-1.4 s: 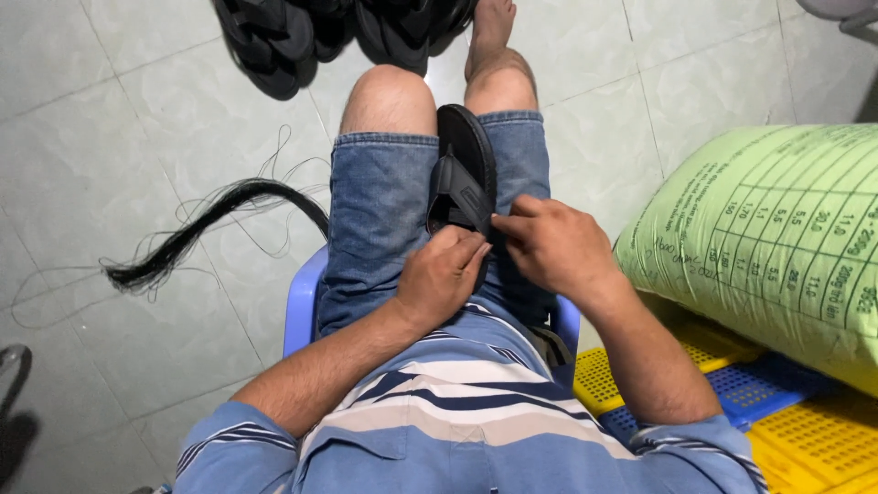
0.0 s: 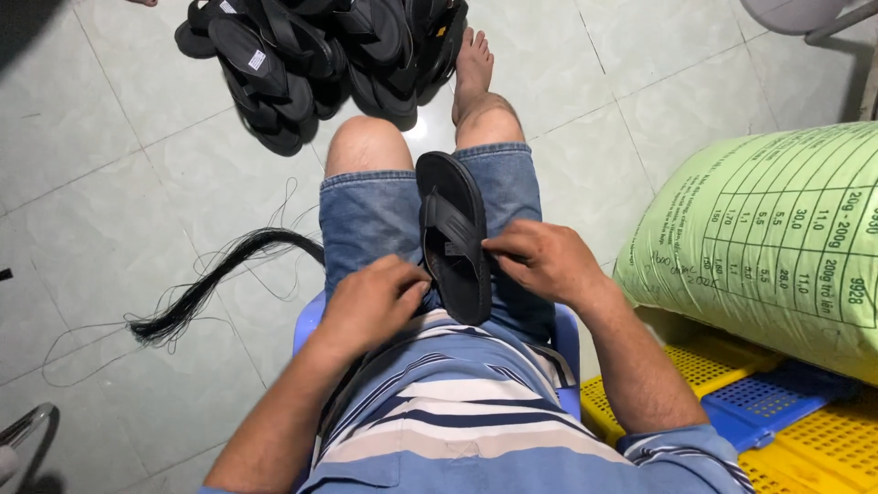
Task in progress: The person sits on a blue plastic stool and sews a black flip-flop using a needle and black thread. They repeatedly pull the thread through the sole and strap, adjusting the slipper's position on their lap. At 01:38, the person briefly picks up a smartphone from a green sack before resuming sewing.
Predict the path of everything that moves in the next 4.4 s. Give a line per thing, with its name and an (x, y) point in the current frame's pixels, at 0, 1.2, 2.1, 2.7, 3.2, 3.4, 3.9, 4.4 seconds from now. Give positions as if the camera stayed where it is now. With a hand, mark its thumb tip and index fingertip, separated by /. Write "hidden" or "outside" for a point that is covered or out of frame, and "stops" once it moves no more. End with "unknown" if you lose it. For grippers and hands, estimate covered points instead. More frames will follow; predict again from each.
sewing awl needle with brass handle: (488, 248) (520, 234) (483, 268) (497, 259) (510, 250) (507, 257) (513, 254) (477, 247)
left hand: (430, 288)/(431, 277) (433, 279)/(445, 237) (455, 285)/(456, 280) (426, 284)/(426, 262) (396, 305)/(410, 294) (432, 278)/(428, 262) (379, 290)/(395, 291) (449, 261)/(443, 258)
right hand: (498, 256)/(487, 242) (544, 252)/(514, 230) (480, 279)/(481, 270) (539, 247)/(528, 215) (479, 247)/(478, 239) (475, 256)/(473, 251) (491, 261)/(484, 236) (494, 255)/(473, 237)

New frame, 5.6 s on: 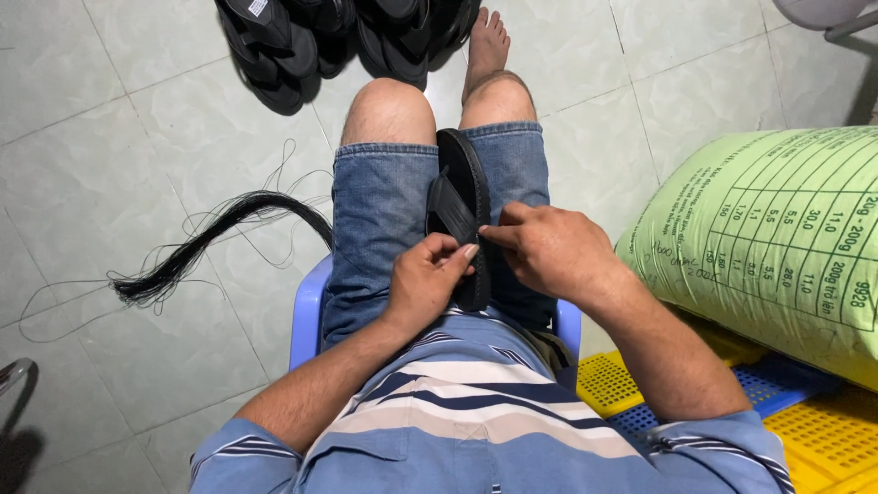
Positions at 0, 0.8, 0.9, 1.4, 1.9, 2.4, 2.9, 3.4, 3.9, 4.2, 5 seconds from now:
sewing awl needle with brass handle: (484, 235) (485, 237) (484, 235) (484, 234) (521, 221) (555, 247) (497, 244) (711, 192) (517, 233) (525, 240) (584, 258)
left hand: (474, 250)/(469, 251) (434, 264)/(441, 259) (445, 257)/(451, 248) (457, 252)/(446, 242) (437, 258)/(469, 228) (488, 240)/(489, 229) (478, 261)/(480, 253) (443, 263)/(444, 244) (426, 370)/(443, 387) (443, 259)/(440, 239) (347, 261)/(322, 260)
right hand: (511, 251)/(485, 236) (499, 240)/(486, 230) (497, 242)/(484, 231) (494, 242)/(481, 229) (550, 240)/(522, 220) (523, 264)/(507, 200) (495, 255)/(498, 247) (702, 192)/(689, 153) (488, 227)/(489, 216) (495, 241)/(492, 232) (565, 261)/(555, 232)

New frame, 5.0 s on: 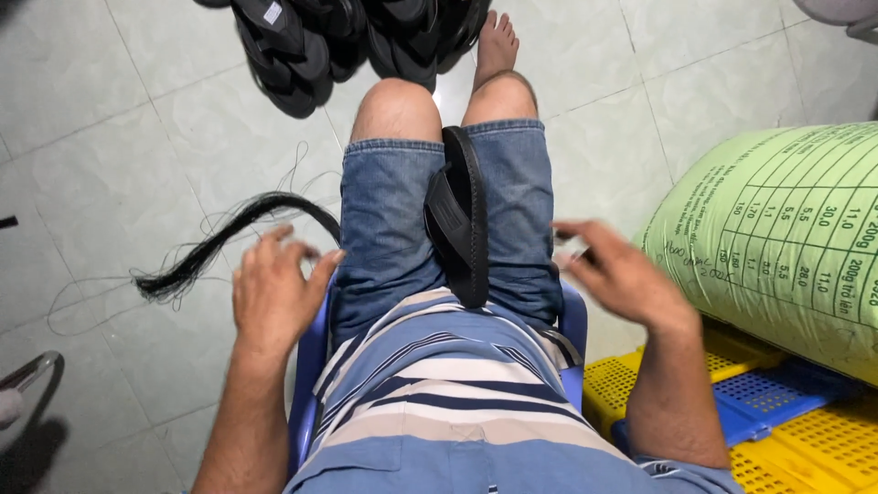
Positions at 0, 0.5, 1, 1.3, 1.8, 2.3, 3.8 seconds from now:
sewing awl needle with brass handle: (579, 252) (488, 229) (482, 228) (488, 225) (489, 225) (484, 226) (526, 238)
left hand: (346, 257)/(323, 256) (461, 239)/(455, 237) (463, 240)/(459, 246) (481, 248)/(478, 243) (476, 247)/(474, 243) (432, 256)/(440, 251) (471, 239)/(474, 232)
right hand: (560, 255)/(551, 227) (510, 242)/(491, 225) (506, 242)/(481, 226) (506, 244)/(487, 231) (497, 241)/(489, 227) (491, 234)/(483, 223) (488, 239)/(486, 242)

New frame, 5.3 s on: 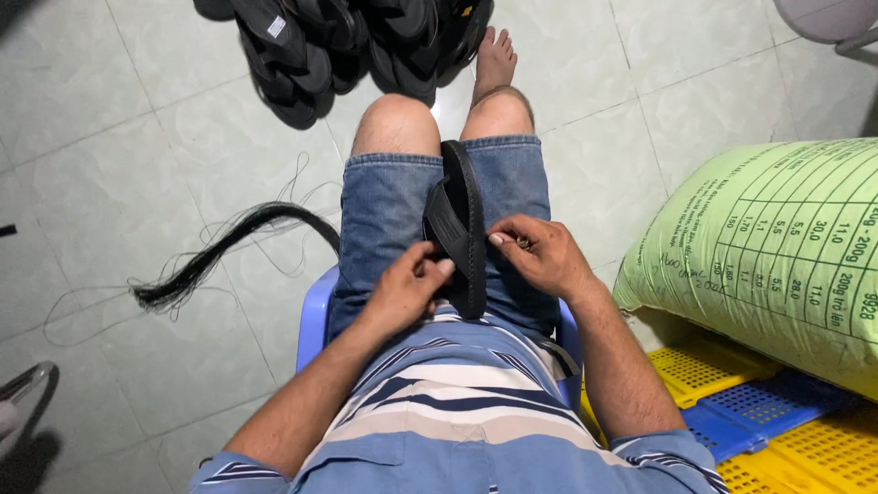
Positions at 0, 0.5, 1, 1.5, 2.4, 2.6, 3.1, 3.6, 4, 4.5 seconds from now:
black flip-flop: (458, 228) (461, 231) (489, 221) (529, 210) (531, 208) (523, 205) (511, 205) (492, 213) (486, 219) (476, 210)
sewing awl needle with brass handle: (520, 242) (518, 245) (556, 272) (601, 249) (600, 251) (592, 250) (578, 251) (540, 249) (529, 245) (516, 236)
strand of black thread: hidden hidden hidden hidden hidden (457, 210) (460, 209) (435, 222) (406, 237) hidden
left hand: (444, 266)/(443, 249) (444, 263)/(455, 252) (464, 271)/(425, 220) (497, 261)/(477, 207) (503, 256)/(483, 203) (493, 240)/(479, 206) (463, 218)/(466, 219) (446, 237)/(448, 223) (383, 243)/(361, 251) (483, 264)/(471, 247)
right hand: (490, 235)/(488, 230) (492, 238)/(488, 236) (518, 274)/(541, 226) (575, 241)/(573, 224) (574, 240)/(570, 227) (561, 241)/(568, 214) (542, 242)/(567, 205) (516, 261)/(517, 225) (514, 259)/(505, 251) (499, 247)/(492, 233)

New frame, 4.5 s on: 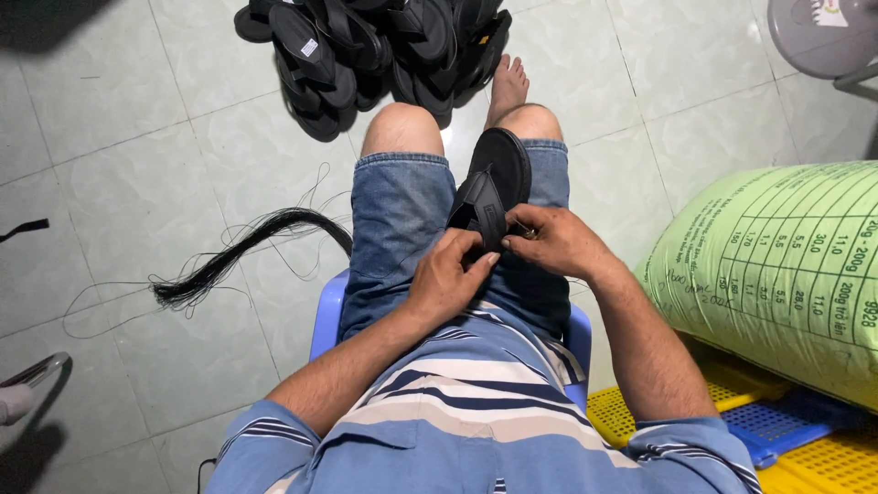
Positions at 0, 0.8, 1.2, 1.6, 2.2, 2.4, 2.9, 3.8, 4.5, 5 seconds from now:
black flip-flop: (488, 206) (476, 218) (474, 215) (472, 216) (477, 215) (484, 217) (488, 218) (478, 219) stops
sewing awl needle with brass handle: (525, 232) (514, 234) (511, 225) (529, 226) (545, 240) (560, 212) (595, 207) (507, 181) stops
strand of black thread: hidden hidden hidden (496, 236) (503, 238) (515, 214) (537, 215) (240, 162) hidden hidden
left hand: (493, 258)/(482, 243) (451, 229)/(452, 220) (432, 214)/(430, 197) (465, 247)/(469, 223) (492, 237)/(495, 232) (497, 218)/(494, 216) (521, 222)/(525, 202) (76, 161)/(31, 136) (496, 266)/(488, 226) (488, 274)/(480, 231)
right hand: (510, 241)/(503, 228) (494, 247)/(480, 216) (490, 236)/(484, 231) (503, 232)/(497, 226) (510, 245)/(506, 245) (529, 213)/(524, 211) (557, 207)/(548, 197) (489, 191)/(493, 143) (494, 195)/(495, 148) (485, 189)/(488, 144)

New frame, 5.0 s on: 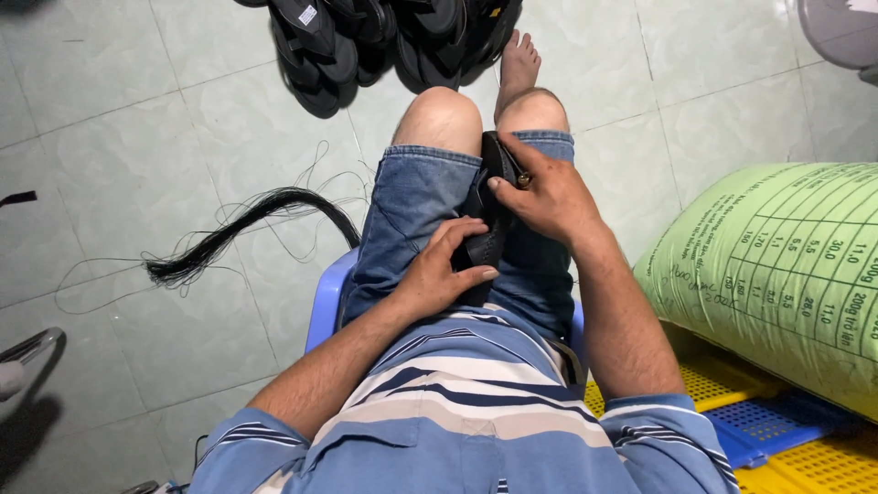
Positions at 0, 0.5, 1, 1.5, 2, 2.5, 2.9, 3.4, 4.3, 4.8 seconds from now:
sewing awl needle with brass handle: (521, 177) (512, 224) (508, 232) (521, 239) (517, 237) (513, 237) (518, 239) (512, 232) (542, 242) (746, 243)
strand of black thread: hidden hidden hidden hidden hidden hidden hidden hidden (502, 239) (618, 213)
left hand: (493, 274)/(486, 229) (486, 261)/(482, 237) (494, 249)/(492, 230) (512, 254)/(509, 242) (506, 252)/(505, 240) (476, 250)/(476, 241) (508, 235)/(520, 228) (500, 238)/(510, 220) (475, 253)/(481, 222) (470, 212)/(464, 221)
right hand: (495, 186)/(501, 136) (532, 250)/(514, 220) (534, 257)/(514, 231) (535, 263)/(519, 236) (530, 252)/(516, 234) (530, 252)/(514, 235) (527, 249)/(516, 232) (525, 253)/(515, 232) (522, 241)/(520, 248) (822, 186)/(824, 182)

